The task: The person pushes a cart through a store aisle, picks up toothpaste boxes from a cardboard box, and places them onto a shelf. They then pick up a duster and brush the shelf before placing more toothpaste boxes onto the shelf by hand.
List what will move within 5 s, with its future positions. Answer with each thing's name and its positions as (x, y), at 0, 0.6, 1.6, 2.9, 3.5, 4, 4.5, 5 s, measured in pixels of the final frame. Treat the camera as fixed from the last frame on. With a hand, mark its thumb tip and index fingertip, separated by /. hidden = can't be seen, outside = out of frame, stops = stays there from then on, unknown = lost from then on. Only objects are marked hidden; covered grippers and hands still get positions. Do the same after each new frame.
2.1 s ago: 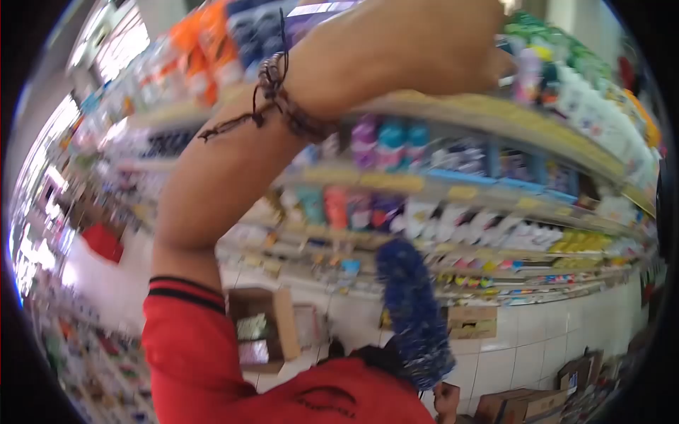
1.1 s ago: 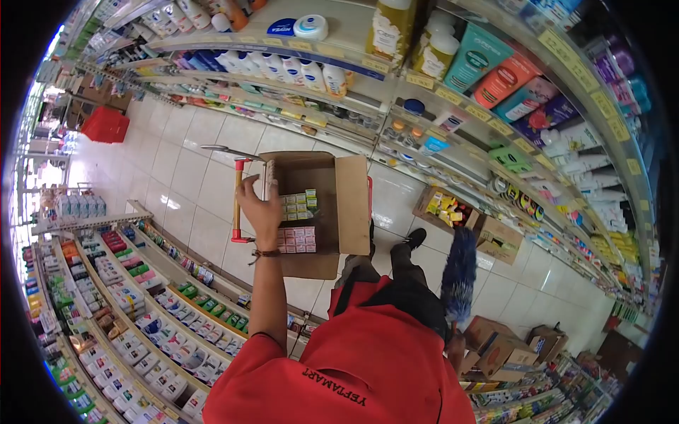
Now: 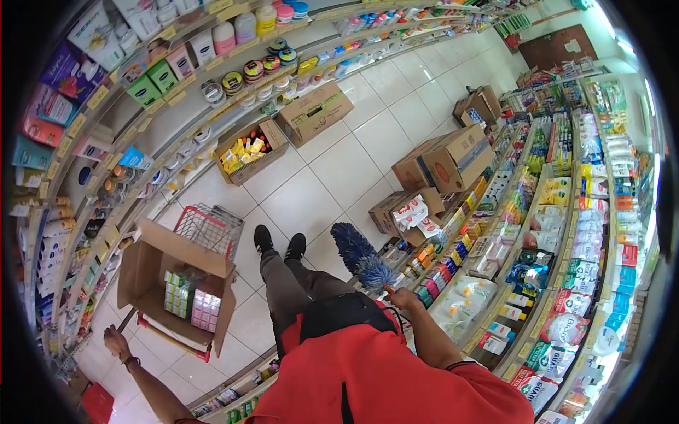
blue feather duster: (363, 259) (375, 256) (400, 239) hidden hidden (506, 104) (490, 110) (510, 96)
small red-trimmed shopping cart: (204, 240) (301, 212) (404, 140) (472, 67) (478, 50) (481, 44) (488, 41) (493, 41)
open LUX cardboard box: (178, 288) (298, 224) (452, 118) (495, 64) (496, 52) (493, 48) (499, 49) (504, 51)
wrapped pack of green toothpaste boxes: (178, 294) (284, 234) (448, 119) (492, 63) (493, 51) (490, 46) (496, 46) (501, 48)
left hand: (110, 324)/(112, 331) (184, 218)/(174, 223) (407, 82)/(398, 79) (476, 31)/(471, 28) (483, 20)/(479, 17) (487, 16)/(483, 13) (494, 19)/(492, 17) (501, 26)/(501, 19)
right hand: (384, 297)/(393, 303) (379, 304)/(382, 311) (390, 273)/(385, 283) (482, 141)/(485, 140) (487, 111)/(486, 111) (504, 101)/(502, 104) (489, 105)/(486, 107) (507, 88)/(505, 87)

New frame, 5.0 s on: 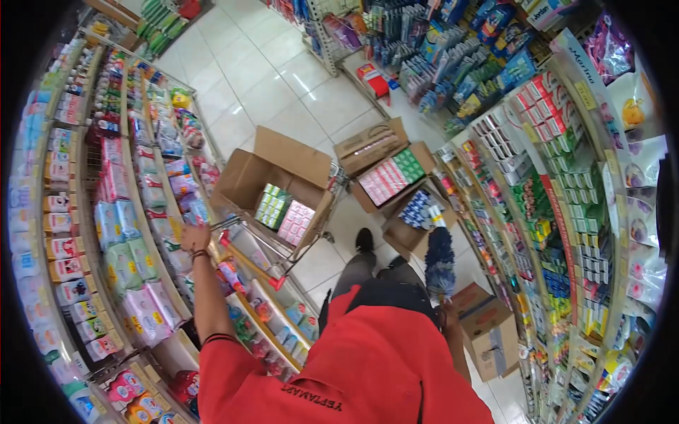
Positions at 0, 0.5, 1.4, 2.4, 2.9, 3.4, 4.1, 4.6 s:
blue feather duster: (440, 265) (447, 304) (437, 324) (434, 341) (426, 375) (436, 325) (429, 329) (428, 313)
small red-trimmed shopping cart: (271, 244) (323, 186) (307, 166) (340, 219) (356, 247) (355, 224) stops
open LUX cardboard box: (276, 193) (269, 175) (256, 182) (289, 230) (310, 241) (331, 257) stops
wrapped pack of green toothpaste boxes: (273, 206) (273, 194) (256, 197) (283, 228) (302, 235) (321, 259) (321, 259) (324, 237)
left hand: (206, 224)/(183, 225) (336, 192)/(327, 184) (342, 175)/(319, 170) (365, 267)/(347, 249) (376, 302)/(364, 290) (385, 295)/(388, 286) (334, 248)/(332, 234) (331, 220)/(326, 211)
right hand: (438, 304)/(435, 310) (433, 337)/(431, 340) (416, 369)/(417, 368) (417, 380)/(420, 377) (426, 385)/(426, 382) (428, 358)/(425, 358) (421, 353)/(420, 351) (402, 343)/(400, 343)

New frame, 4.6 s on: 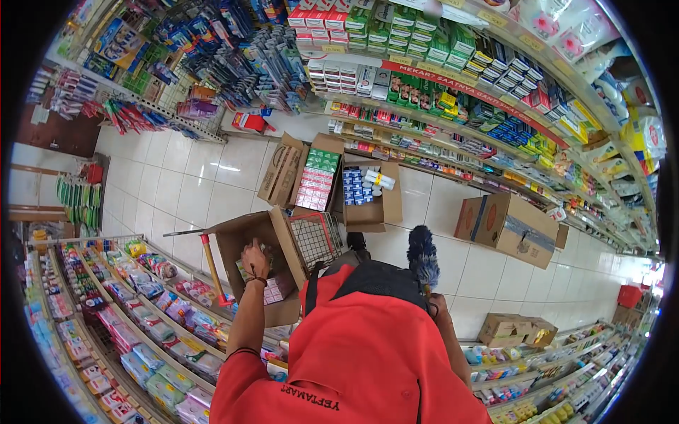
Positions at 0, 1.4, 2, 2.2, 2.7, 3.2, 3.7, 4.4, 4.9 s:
blue feather duster: (423, 258) hidden (409, 312) (406, 308) (395, 299) (393, 257) (389, 267) (405, 314) (401, 300)
small red-trimmed shopping cart: (312, 241) (312, 241) (312, 241) (312, 241) (312, 241) (312, 241) (312, 241) (312, 241) (292, 237)
open LUX cardboard box: (258, 263) (258, 263) (258, 263) (258, 263) (258, 263) (258, 263) (258, 263) (258, 263) (235, 262)
wrapped pack of green toothpaste boxes: (253, 265) (259, 289) (269, 284) (269, 281) (255, 265) (232, 247) (239, 261) (237, 229) (237, 229)
left hand: (266, 249)/(258, 245) (251, 254)/(243, 251) (267, 258)/(258, 253) (273, 265)/(265, 258) (263, 266)/(256, 251) (258, 255)/(250, 241) (258, 265)/(252, 251) (256, 285)/(245, 274) (256, 285)/(229, 276)
right hand: (422, 300)/(422, 302) (385, 348)/(390, 349) (394, 344)/(395, 343) (396, 336)/(395, 338) (387, 327)/(391, 330) (396, 295)/(394, 297) (395, 305)/(394, 306) (401, 334)/(397, 338) (404, 321)/(403, 328)

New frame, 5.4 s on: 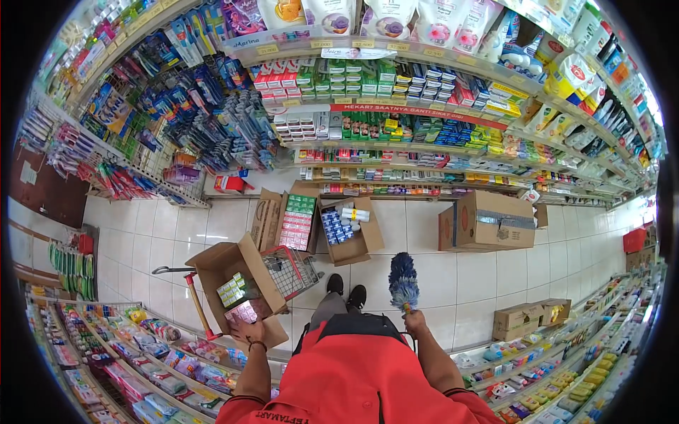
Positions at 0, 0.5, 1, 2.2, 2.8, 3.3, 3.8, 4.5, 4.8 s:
blue feather duster: (403, 283) (390, 314) (391, 285) (355, 279) (358, 266) (352, 277) (347, 280) (348, 280) (352, 285)
small red-trimmed shopping cart: (284, 273) (288, 276) (277, 281) (249, 274) (239, 271) stops
open LUX cardboard box: (237, 288) (241, 293) (230, 292) (202, 278) (194, 272) stops
left hand: (258, 315)/(232, 315) (258, 320)/(229, 312) (239, 320)/(214, 307) (213, 301)/(191, 300) (203, 289)/(181, 290) (205, 289)/(183, 289) (204, 290)/(181, 291) (206, 289)/(182, 291) (205, 289)/(184, 296)
right hand: (402, 316)/(404, 319) (394, 330)/(402, 339) (394, 319)/(397, 324) (362, 315)/(372, 310) (359, 300)/(366, 305) (353, 312)/(360, 311) (347, 315)/(352, 319) (349, 316)/(355, 321) (351, 319)/(357, 324)

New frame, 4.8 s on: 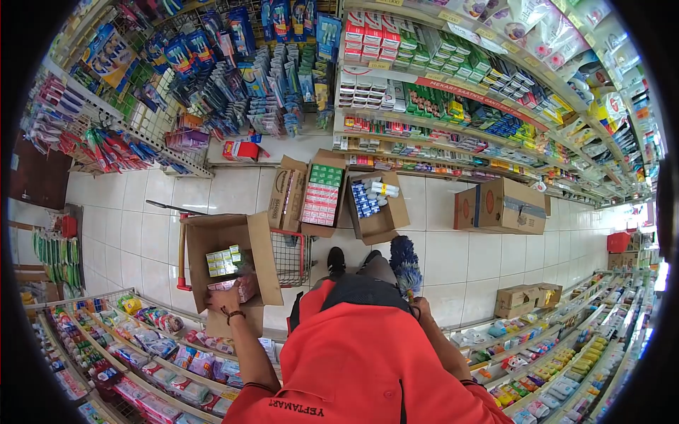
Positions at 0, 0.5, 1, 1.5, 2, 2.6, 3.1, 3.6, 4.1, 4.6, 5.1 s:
wrapped pack of green toothpaste boxes: (224, 262) (224, 262) (224, 262) (224, 262) (224, 262) (224, 262) (224, 262) (231, 260) (232, 262) (244, 263) (246, 264)
left hand: (239, 283)/(210, 294) (240, 291)/(210, 294) (238, 288)/(213, 287) (241, 277)/(217, 278) (244, 283)/(223, 277) (238, 279)/(225, 271) (222, 264)/(221, 265) (205, 262)/(209, 265) (211, 264)/(210, 268) (208, 265)/(206, 268) (224, 262)/(217, 256)
right hand: (407, 301)/(410, 305) (406, 301)/(409, 307) (403, 299)/(409, 300) (406, 294)/(410, 299) (405, 297)/(409, 299) (404, 298)/(411, 301) (409, 297)/(415, 298) (407, 296)/(414, 296) (408, 292)/(414, 295) stops

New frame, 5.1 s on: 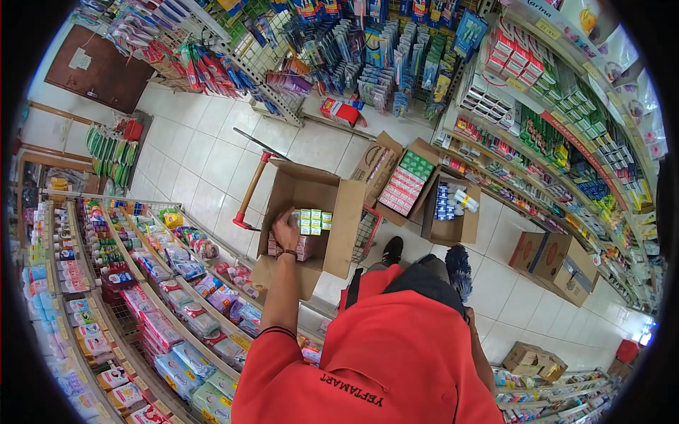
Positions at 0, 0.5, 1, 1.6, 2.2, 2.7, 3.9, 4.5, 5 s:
wrapped pack of green toothpaste boxes: (311, 222) (310, 220) (310, 221) (313, 221) (311, 220) (313, 218) (303, 218) (294, 225) (291, 244)
left hand: (298, 215)/(292, 206) (280, 207)/(279, 206) (292, 204)/(291, 204) (297, 203)/(281, 198) (309, 234)/(308, 206) (321, 234)/(316, 210) (314, 232)/(300, 204) (296, 239)/(272, 209) (313, 266)/(292, 225)
right hand: (452, 306)/(457, 310) (452, 307)/(456, 311) (453, 306)/(458, 311) (455, 312)/(459, 316) (452, 307)/(457, 311) (447, 315)/(449, 322) (445, 314)/(448, 319) (453, 312)/(455, 317) (452, 301)/(457, 305)

